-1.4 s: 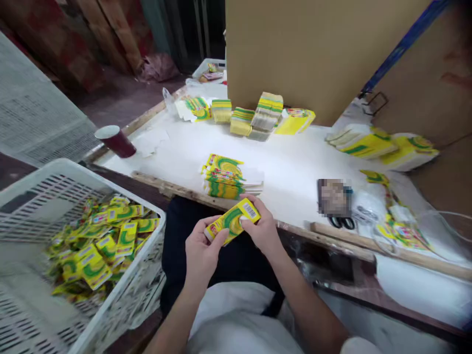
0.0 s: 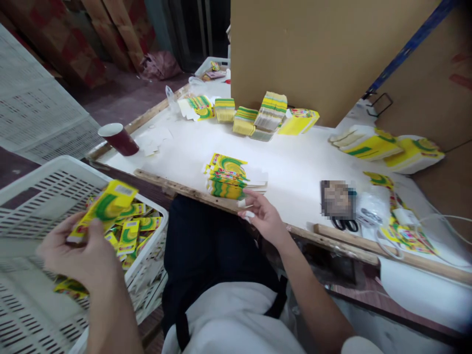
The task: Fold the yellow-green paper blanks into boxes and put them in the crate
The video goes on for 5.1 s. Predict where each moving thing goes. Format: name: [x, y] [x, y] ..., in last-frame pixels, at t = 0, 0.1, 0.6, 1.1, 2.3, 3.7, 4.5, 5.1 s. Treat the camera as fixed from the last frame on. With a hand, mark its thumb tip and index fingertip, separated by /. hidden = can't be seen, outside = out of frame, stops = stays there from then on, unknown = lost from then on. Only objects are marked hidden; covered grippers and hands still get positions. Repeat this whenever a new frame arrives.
yellow-green paper box: [103, 210] [89, 226] hidden hidden hidden hidden hidden hidden
yellow-green paper box: [230, 167] [230, 167] [230, 167] [225, 170] [197, 211] [227, 224] [234, 226] [237, 228]
left hand: [100, 222]/[77, 217] [105, 223]/[59, 224] [190, 212]/[186, 205] [197, 216]/[195, 211] [192, 209]/[197, 199] [225, 230]/[221, 206] [239, 239]/[226, 205] [239, 237]/[234, 214]
right hand: [243, 215]/[243, 192] [252, 202]/[250, 186] [240, 180]/[234, 170] [244, 182]/[238, 171] [212, 229]/[211, 211] [234, 223]/[235, 219] [253, 214]/[232, 216] [249, 220]/[239, 218]

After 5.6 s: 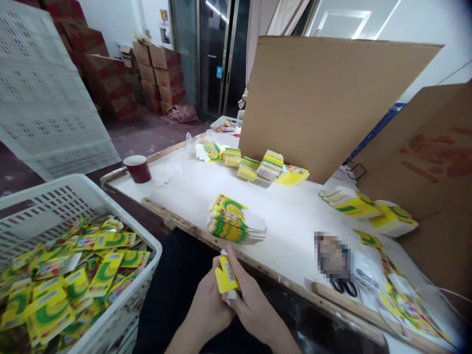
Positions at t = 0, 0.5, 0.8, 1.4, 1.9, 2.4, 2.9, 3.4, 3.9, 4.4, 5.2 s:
yellow-green paper box: [232, 209] [232, 209] [232, 209] [232, 209] [232, 209] [229, 210] [231, 212] [208, 239] [206, 251] [228, 259] [235, 259]
left hand: [233, 291]/[237, 280] [224, 285]/[227, 262] [229, 289]/[233, 260] [224, 287]/[227, 260] [168, 248]/[152, 232] [215, 262]/[214, 249] [229, 263]/[228, 253] [213, 249]/[215, 238] [206, 248]/[207, 244] [200, 256]/[201, 234] [236, 276]/[228, 248]
right hand: [225, 287]/[226, 248] [237, 280]/[226, 260] [240, 283]/[229, 272] [230, 286]/[223, 264] [251, 217]/[246, 206] [247, 229]/[238, 219] [244, 229]/[236, 216] [235, 253]/[231, 240] [213, 285]/[219, 262] [247, 264]/[232, 259] [247, 258]/[249, 243]

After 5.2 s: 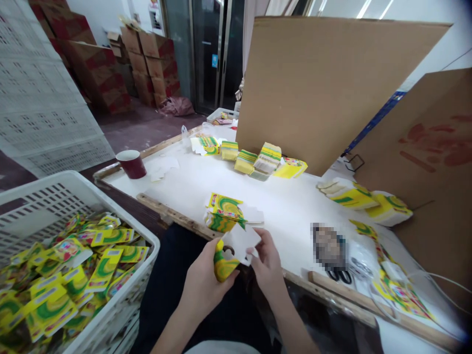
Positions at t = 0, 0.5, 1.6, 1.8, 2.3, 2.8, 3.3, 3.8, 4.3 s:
yellow-green paper box: [232, 253] [228, 258] [230, 269] [228, 262] [231, 265] stops
left hand: [233, 268]/[225, 241] [235, 268]/[220, 235] [232, 275]/[226, 245] [224, 274]/[226, 254] [229, 280]/[226, 244] [231, 282]/[230, 246] [227, 277]/[228, 245] [231, 279]/[229, 247] [227, 278]/[230, 246]
right hand: [244, 251]/[246, 237] [257, 258]/[233, 252] [231, 270]/[219, 253] [232, 274]/[223, 245] [235, 280]/[220, 266] [237, 276]/[228, 276] [232, 276]/[224, 259] [234, 275]/[229, 272] [233, 276]/[226, 257]

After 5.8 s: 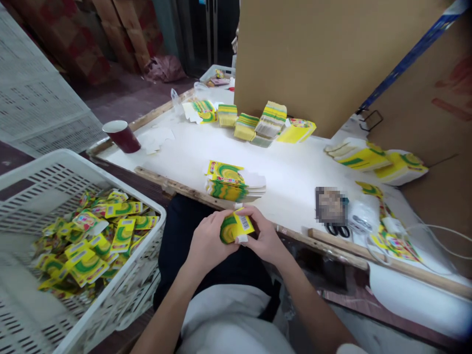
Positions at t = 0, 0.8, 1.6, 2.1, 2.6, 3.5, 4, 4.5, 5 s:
yellow-green paper box: [236, 227] [214, 222] [104, 252] stops
yellow-green paper box: [228, 173] [228, 173] [222, 173] [175, 218] [211, 213] [239, 240] [225, 236] [230, 233] [229, 218]
left hand: [234, 238]/[233, 214] [213, 225]/[203, 208] [211, 216]/[205, 198] [168, 206]/[190, 210] [207, 210]/[210, 210] [240, 250]/[236, 219] [235, 245]/[229, 220] [232, 241]/[226, 211] [230, 231]/[225, 210]
right hand: [236, 237]/[236, 215] [242, 217]/[234, 203] [237, 191]/[235, 180] [200, 255]/[197, 237] [225, 224]/[222, 226] [233, 229]/[229, 204] [227, 249]/[215, 227] [236, 241]/[220, 233] [240, 231]/[228, 220]

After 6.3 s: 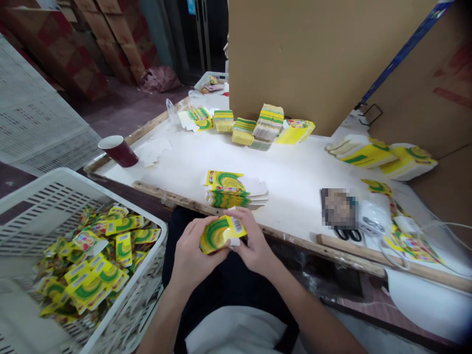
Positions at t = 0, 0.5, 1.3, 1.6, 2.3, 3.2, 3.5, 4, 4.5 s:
yellow-green paper box: [222, 233] [92, 234] stops
yellow-green paper box: [229, 182] [226, 183] [196, 222] [206, 229] [228, 231] [223, 236] stops
left hand: [223, 243]/[217, 221] [165, 230]/[149, 216] [190, 223]/[196, 215] [197, 225]/[197, 224] [231, 246]/[220, 225] [225, 244]/[212, 215] [222, 245]/[218, 225] [222, 245]/[219, 225] [230, 247]/[222, 224]
right hand: [224, 243]/[222, 213] [245, 194]/[237, 182] [210, 241]/[207, 224] [224, 236]/[216, 234] [233, 233]/[244, 197] [231, 237]/[227, 208] [234, 241]/[223, 223] [236, 243]/[220, 234] [234, 242]/[234, 204]

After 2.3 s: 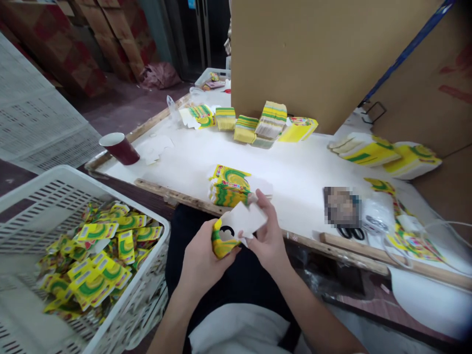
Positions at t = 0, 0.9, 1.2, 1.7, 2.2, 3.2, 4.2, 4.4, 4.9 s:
yellow-green paper box: [235, 230] [229, 234] [229, 234] [227, 233] [230, 233] [228, 238] hidden hidden hidden
yellow-green paper box: [233, 178] [233, 178] [233, 178] [233, 178] [233, 178] [233, 178] [234, 180] [232, 180] [194, 236]
left hand: [237, 245]/[226, 224] [230, 243]/[218, 214] [228, 244]/[223, 223] [227, 243]/[225, 223] [236, 245]/[227, 223] [236, 248]/[229, 226] [146, 231]/[124, 220] [194, 226]/[182, 208] [160, 230]/[192, 221]
right hand: [239, 231]/[250, 195] [237, 236]/[233, 207] [240, 239]/[229, 222] [241, 242]/[226, 233] [241, 240]/[240, 203] [242, 246]/[227, 222] [252, 191]/[244, 180] [250, 197]/[246, 181] [207, 267]/[206, 236]

